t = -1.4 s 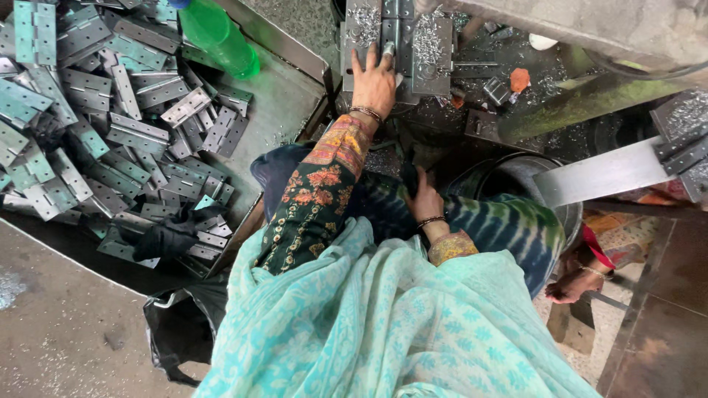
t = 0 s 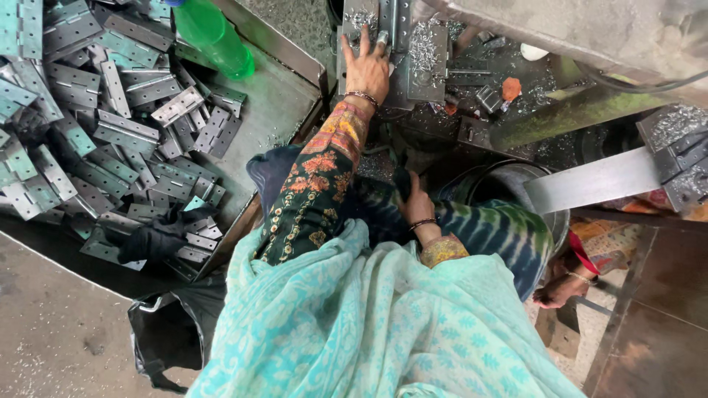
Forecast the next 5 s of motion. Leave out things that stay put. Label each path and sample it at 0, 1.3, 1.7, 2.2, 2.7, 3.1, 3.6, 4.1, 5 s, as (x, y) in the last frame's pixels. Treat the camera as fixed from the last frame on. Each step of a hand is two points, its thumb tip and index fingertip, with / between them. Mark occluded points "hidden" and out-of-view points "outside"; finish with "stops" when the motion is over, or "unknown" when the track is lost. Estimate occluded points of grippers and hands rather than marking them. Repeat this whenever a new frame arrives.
cloth-wrapped metal lever handle: (402, 177) (398, 148) (398, 148) (408, 152) (403, 175) (402, 179) (407, 166) (408, 163) (408, 170)
steel butt hinge: (394, 24) (423, 98) (393, 81) (393, 65) (393, 64) (395, 52) (397, 45) (391, 33) (395, 19)
left hand: (385, 66)/(382, 56) (392, 99)/(396, 89) (380, 83)/(380, 68) (387, 92)/(379, 88) (384, 88)/(381, 78) (383, 83)/(381, 77) (387, 82)/(383, 78) (383, 73)/(380, 68) (389, 67)/(385, 61)
right hand: (396, 195)/(413, 169) (423, 119)/(432, 104) (411, 111)/(402, 86) (408, 167)/(417, 139) (398, 197)/(417, 166) (396, 198)/(413, 167) (405, 187)/(420, 159) (408, 186)/(423, 157) (402, 192)/(420, 159)

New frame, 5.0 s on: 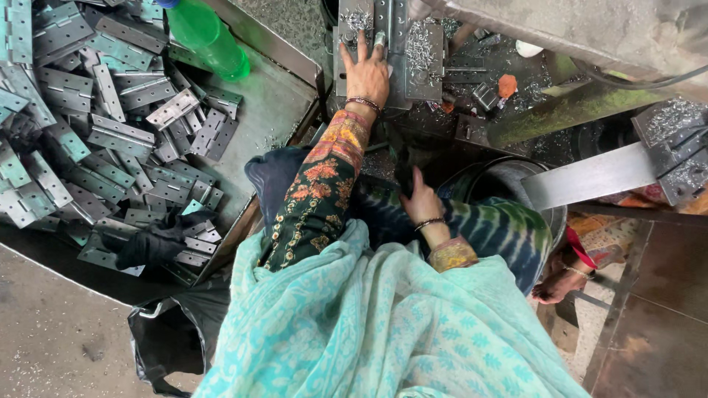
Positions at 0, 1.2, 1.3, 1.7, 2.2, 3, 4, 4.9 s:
cloth-wrapped metal lever handle: (405, 172) (411, 156) (410, 152) (415, 149) (412, 141) (414, 136) (408, 139) (405, 139)
steel butt hinge: (391, 24) (348, 51) stops
black rag: (153, 245) (153, 245) (134, 243) (118, 224) (89, 313) (82, 368) stops
left hand: (384, 71)/(380, 65) (199, 219)/(188, 207) (172, 224)/(163, 215) (86, 229)/(78, 229) (40, 317)/(20, 317) (71, 276)/(34, 277) (202, 188)/(171, 177) (183, 222)/(138, 225)
right hand: (399, 195)/(416, 162) (402, 180)/(414, 151) (402, 179)/(414, 150) (406, 173)/(419, 144) (406, 166)/(416, 141) (406, 163)/(418, 134) (400, 164)/(412, 135) (398, 165)/(409, 135)

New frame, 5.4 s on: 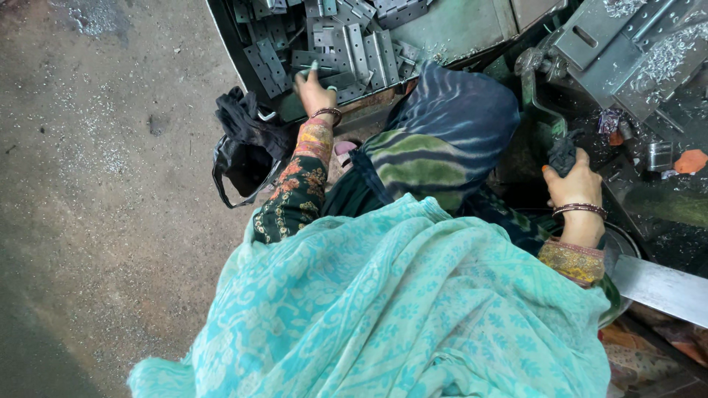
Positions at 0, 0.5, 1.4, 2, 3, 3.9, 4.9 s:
cloth-wrapped metal lever handle: (562, 153) (561, 153) (558, 158) (559, 157) (555, 157) (550, 158) (547, 158)
steel butt hinge: (315, 64) (324, 61) outside (437, 0) (437, 0) (437, 0) hidden
steel butt hinge: hidden hidden (317, 73) (318, 71) (343, 39) hidden hidden
left hand: (329, 89)/(315, 66) (338, 90)/(349, 68) (429, 45)/(441, 13) (342, 55)/(312, 37) (381, 58)/(372, 45) (387, 21)/(396, 3) (334, 57)/(314, 27)
right hand: (546, 167)/(575, 150) (545, 168)/(578, 150) (542, 171)/(577, 152) (543, 170)/(573, 153) (539, 172)/(571, 155) (535, 174)/(566, 156) (531, 173)/(562, 154)

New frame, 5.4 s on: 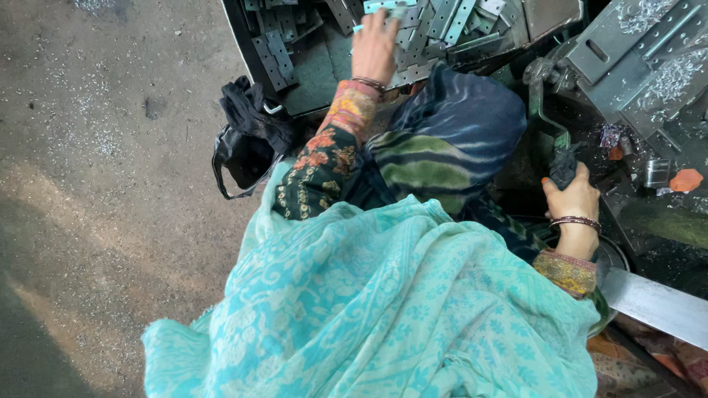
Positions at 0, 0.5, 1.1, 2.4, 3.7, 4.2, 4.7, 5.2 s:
cloth-wrapped metal lever handle: (563, 166) (562, 165) (583, 165) (590, 179) (537, 190) (543, 191) (548, 191) (559, 183)
steel butt hinge: hidden hidden hidden (662, 99) (631, 83) (650, 67) (664, 57) (672, 53)
steel butt hinge: (274, 61) (272, 46) hidden hidden hidden hidden hidden hidden
left hand: (387, 48)/(396, 17) (289, 46)/(285, 24) (299, 78)/(292, 61) (620, 119)/(632, 114) (614, 102)/(625, 89) (632, 88)/(623, 75) (640, 67)/(628, 63) (634, 72)/(645, 58)
right hand: (546, 180)/(579, 164) (546, 180)/(579, 164) (555, 185)/(595, 165) (560, 196)/(594, 181) (511, 199)/(547, 188) (518, 197)/(554, 187) (523, 199)/(561, 187) (528, 204)/(569, 189)

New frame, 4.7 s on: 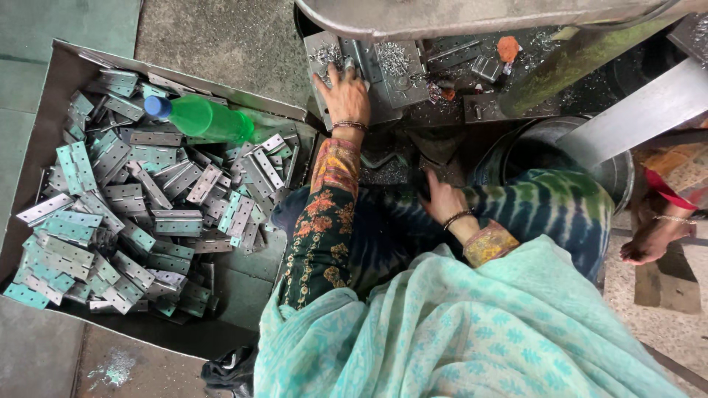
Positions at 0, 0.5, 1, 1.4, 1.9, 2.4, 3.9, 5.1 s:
cloth-wrapped metal lever handle: (421, 180) (419, 171) (421, 182) (419, 170) (418, 162) (414, 164) (419, 170) (418, 172)
steel butt hinge: (363, 64) (362, 60) (359, 58) (372, 99) (371, 110) (389, 96) (367, 73) (365, 73)
left hand: (360, 83)/(356, 84) (361, 89)/(357, 74) (359, 87)/(355, 77) (377, 129)/(372, 132) (366, 128)/(370, 112) (340, 102)/(332, 85) (367, 99)/(363, 96) (373, 104)/(368, 107)
right hand: (420, 198)/(428, 165) (426, 197)/(432, 161) (419, 198)/(427, 167) (423, 190)/(429, 156) (415, 180)/(428, 151) (408, 115)/(408, 98) (428, 197)/(434, 160) (426, 198)/(432, 164)

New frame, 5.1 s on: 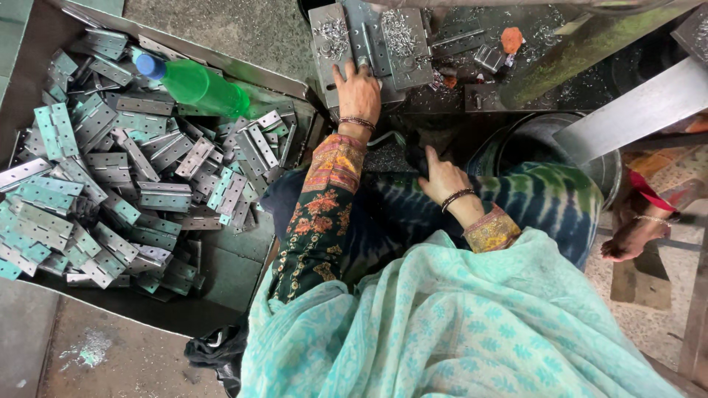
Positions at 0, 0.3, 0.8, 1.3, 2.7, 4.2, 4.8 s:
cloth-wrapped metal lever handle: (417, 156) (421, 173) (420, 165) (420, 155) (406, 152) (414, 151) (417, 163)
steel butt hinge: (370, 50) (373, 51) (367, 36) (365, 22) (358, 14) stops
steel butt hinge: hidden hidden hidden hidden (250, 138) (371, 67) (363, 55)
left hand: (376, 83)/(370, 86) (377, 84)/(371, 81) (367, 71)/(366, 71) (371, 73)/(366, 71) (266, 153)/(247, 144) (374, 100)/(382, 86) (376, 90)/(380, 74)
right hand: (423, 183)/(432, 148) (416, 184)/(428, 154) (420, 187)/(431, 155) (423, 179)/(434, 143) (409, 170)/(419, 135) (417, 174)/(426, 138) (412, 180)/(422, 149)

